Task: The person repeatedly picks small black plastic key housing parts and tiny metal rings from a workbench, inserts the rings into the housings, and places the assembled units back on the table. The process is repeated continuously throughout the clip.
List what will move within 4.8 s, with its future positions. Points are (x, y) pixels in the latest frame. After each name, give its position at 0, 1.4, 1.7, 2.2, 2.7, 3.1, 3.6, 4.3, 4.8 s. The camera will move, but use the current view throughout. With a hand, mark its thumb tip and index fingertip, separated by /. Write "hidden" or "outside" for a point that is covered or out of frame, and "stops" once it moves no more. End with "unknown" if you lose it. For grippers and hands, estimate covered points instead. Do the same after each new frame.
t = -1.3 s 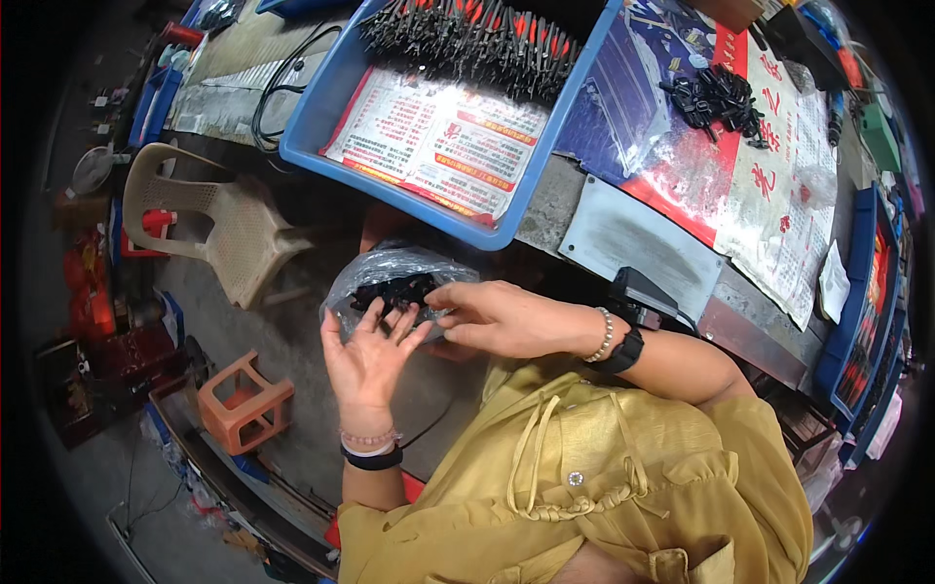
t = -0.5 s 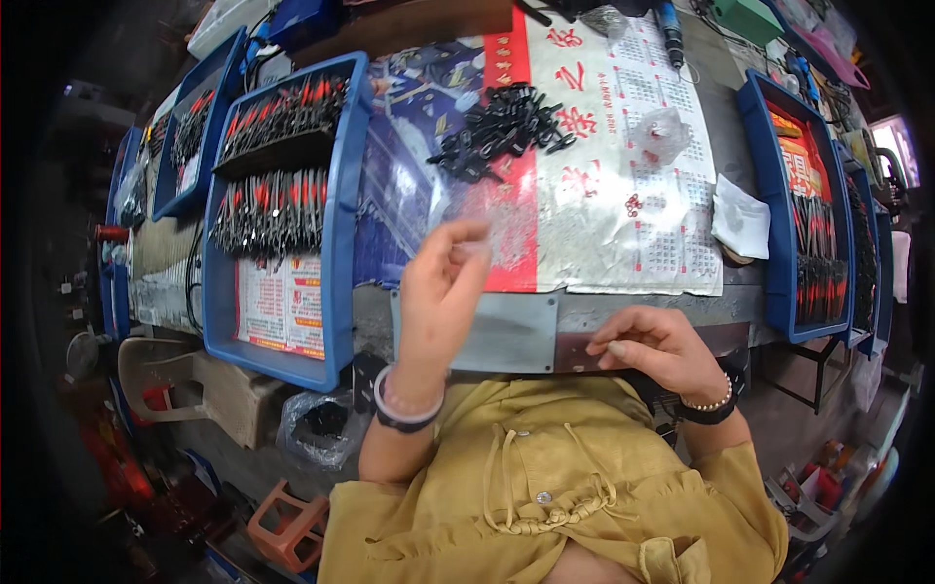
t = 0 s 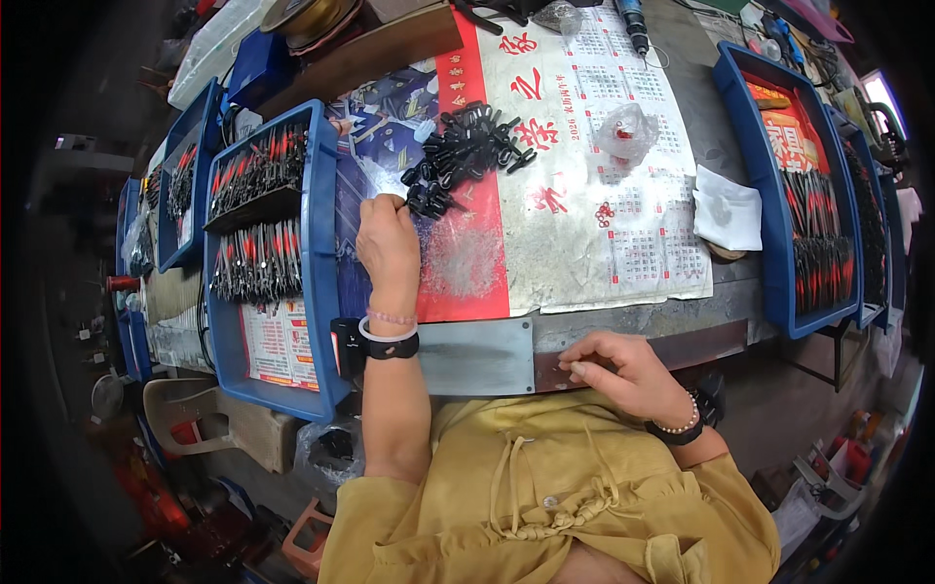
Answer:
black plastic key housing: hidden (494, 336) (511, 348) (519, 344) (511, 357) (509, 364) (506, 368) (506, 367) (502, 377)
tiny red ring: hidden hidden (607, 222) (562, 290) (516, 328) (515, 340) (512, 351) (512, 348) (498, 347)
left hand: (402, 212)/(397, 203) (493, 341)/(507, 325) (513, 362)/(517, 337) (516, 362)/(525, 339) (508, 374)/(504, 356) (504, 382)/(501, 363) (505, 382)/(503, 350) (508, 388)/(489, 346) (505, 391)/(494, 347)
right hand: (581, 370)/(570, 360) (614, 233)/(615, 223) (621, 224)/(623, 221) (571, 290)/(568, 288) (522, 325)/(516, 323) (522, 339)/(515, 334) (522, 356)/(521, 349) (510, 365)/(511, 340) (510, 369)/(504, 360)

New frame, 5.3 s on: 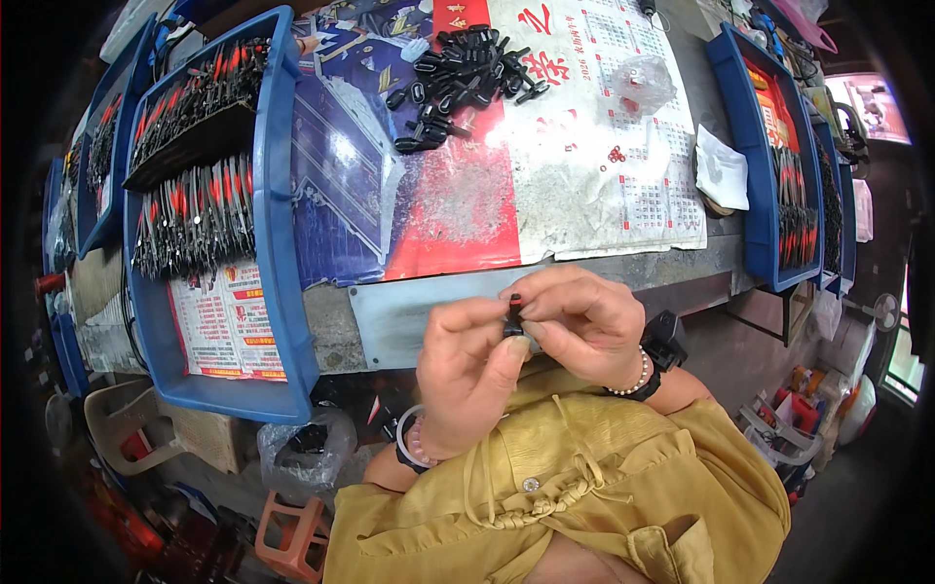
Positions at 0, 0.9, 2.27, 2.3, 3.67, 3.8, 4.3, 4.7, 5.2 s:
black plastic key housing: (413, 145) (413, 145) (523, 304) (528, 304) (542, 294) (540, 292) (534, 297) (543, 317) (530, 311)
tiny red ring: hidden hidden hidden hidden (554, 244) (546, 250) (547, 275) (543, 282) (539, 291)
left hand: (518, 348)/(494, 301) (504, 342)/(486, 320) (441, 297)/(468, 302) (454, 294)/(484, 304) (533, 311)/(534, 286) (530, 313)/(530, 290) (526, 317)/(518, 298) (545, 334)/(534, 290) (538, 324)/(514, 284)
right hand: (529, 323)/(528, 305) (522, 329)/(522, 319) (526, 309)/(513, 288) (533, 313)/(520, 293) (572, 244)/(562, 235) (559, 251)/(546, 246) (560, 276)/(546, 267) (560, 308)/(569, 295) (537, 301)/(553, 287)

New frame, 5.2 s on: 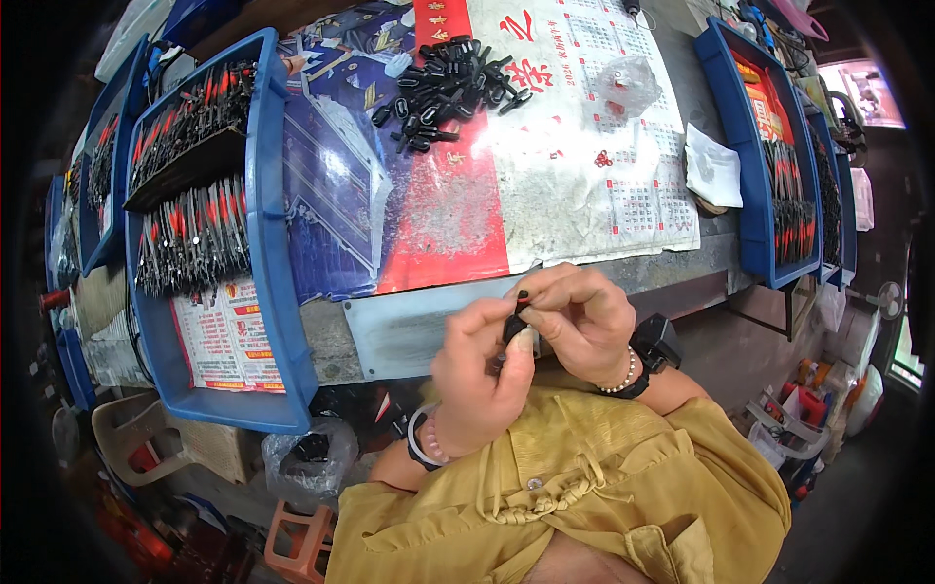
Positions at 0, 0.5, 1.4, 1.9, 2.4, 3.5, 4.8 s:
black plastic key housing: (516, 321) (500, 312) (463, 302) hidden hidden hidden hidden
black plastic key housing: (437, 137) (437, 137) (437, 137) (457, 170) (530, 307) (526, 304) (531, 324)
tiny red ring: hidden hidden hidden hidden hidden (609, 174) (537, 305)
left hand: (525, 333)/(499, 295) (501, 328)/(484, 300) (451, 324)/(450, 296) (398, 310)/(421, 350) (531, 323)/(526, 288) (514, 305)/(536, 296) (525, 337)/(519, 299)
right hand: (523, 310)/(537, 297) (518, 318)/(518, 300) (484, 256)/(483, 243) (480, 178)/(467, 167) (551, 312)/(547, 299) (620, 172)/(623, 177) (547, 313)/(543, 297)

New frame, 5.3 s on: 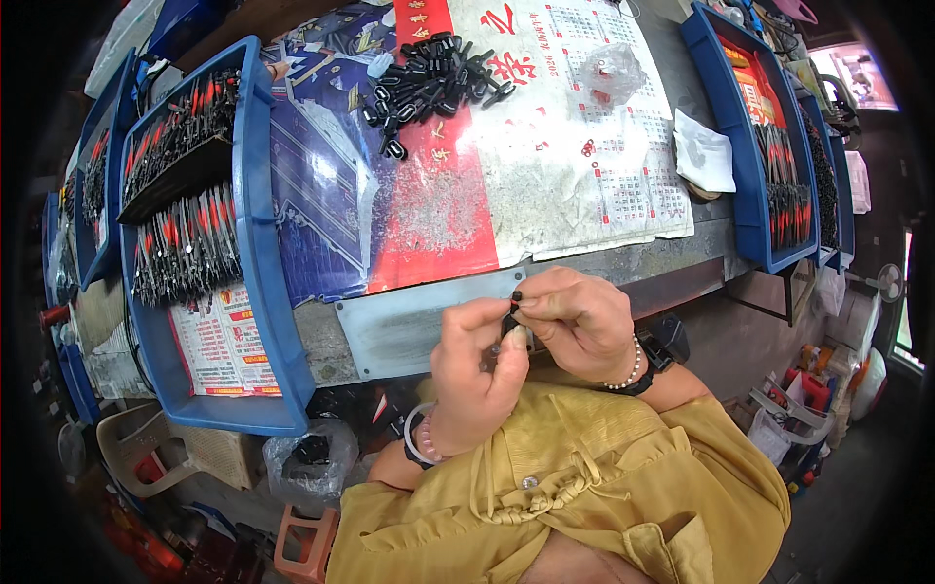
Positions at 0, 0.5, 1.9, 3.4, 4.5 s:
black plastic key housing: (511, 317) (488, 310) hidden hidden hidden
black plastic key housing: (394, 147) (394, 147) (514, 292) (517, 303) (509, 318)
tiny red ring: (516, 304) (494, 302) hidden hidden hidden
tiny red ring: hidden hidden hidden (524, 275) (518, 300)
left hand: (517, 332)/(496, 300) (490, 332)/(474, 308) (499, 309)/(495, 271) (512, 320)/(503, 301) (510, 336)/(494, 314)
right hand: (520, 315)/(528, 305) (513, 312)/(510, 300) (520, 306)/(521, 295) (534, 274)/(523, 273) (534, 309)/(524, 298)

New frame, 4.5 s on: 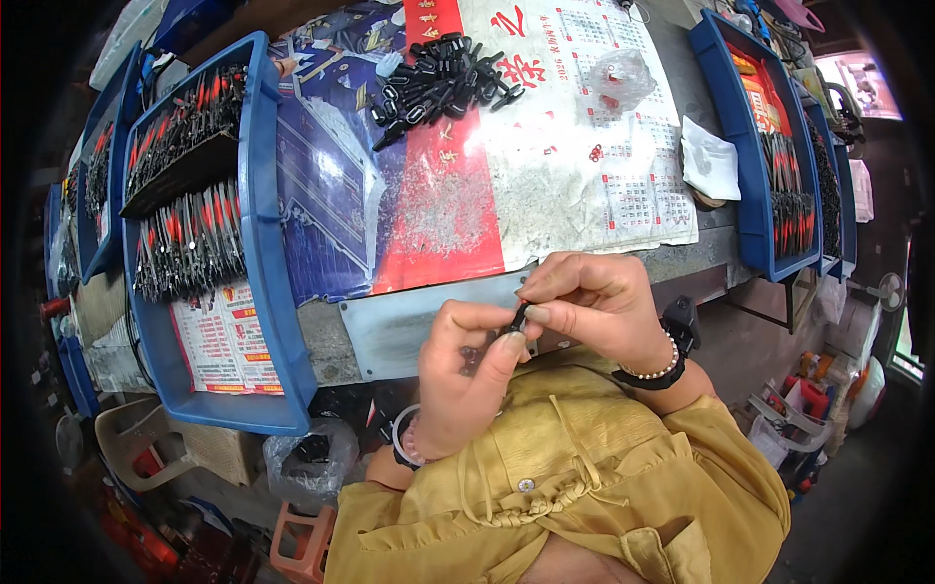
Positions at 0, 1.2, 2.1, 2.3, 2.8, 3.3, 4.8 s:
black plastic key housing: (514, 323) (493, 315) (431, 301) hidden hidden hidden hidden
black plastic key housing: (389, 137) (389, 137) (389, 137) (402, 176) (443, 288) (503, 283) (518, 314)
tiny red ring: (524, 305) (496, 306) hidden hidden hidden hidden hidden
left hand: (515, 340)/(500, 319) (494, 338)/(472, 293) (422, 305)/(444, 283) (395, 310)/(419, 314) (427, 313)/(427, 288) (494, 292)/(516, 284) (520, 331)/(506, 309)
right hand: (540, 314)/(530, 303) (532, 304)/(529, 286) (450, 172)/(438, 160) (401, 145)/(390, 140) (437, 279)/(432, 271) (601, 179)/(602, 173) (546, 287)/(530, 282)

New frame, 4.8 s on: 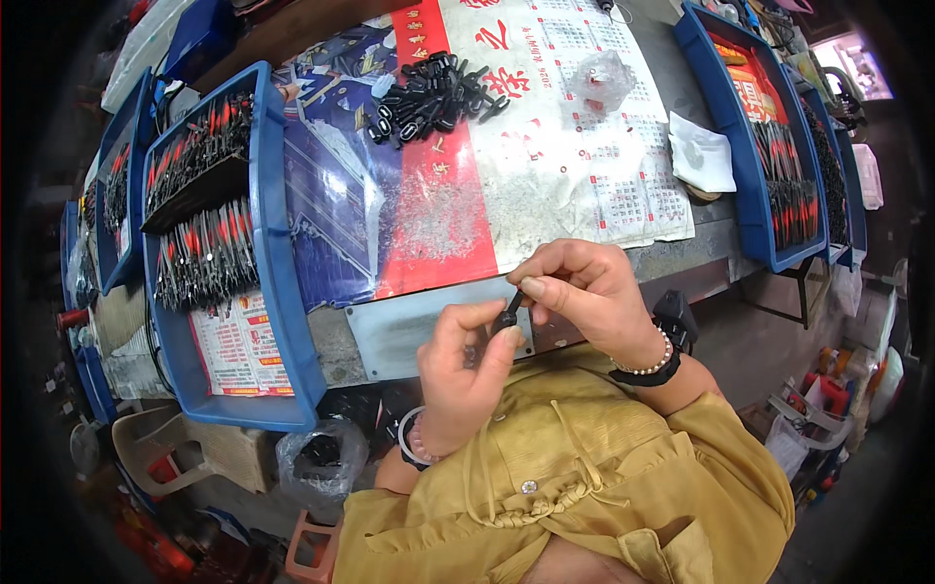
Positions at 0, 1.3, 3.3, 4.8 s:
black plastic key housing: (508, 312) (497, 322) (399, 300) hidden
tiny red ring: (520, 286) (501, 302) hidden hidden
left hand: (511, 329)/(496, 308) (501, 346)/(478, 303) (387, 309)/(411, 283) (503, 311)/(506, 302)
right hand: (530, 284)/(516, 280) (510, 319)/(515, 300) (432, 160)/(431, 152) (624, 134)/(626, 133)

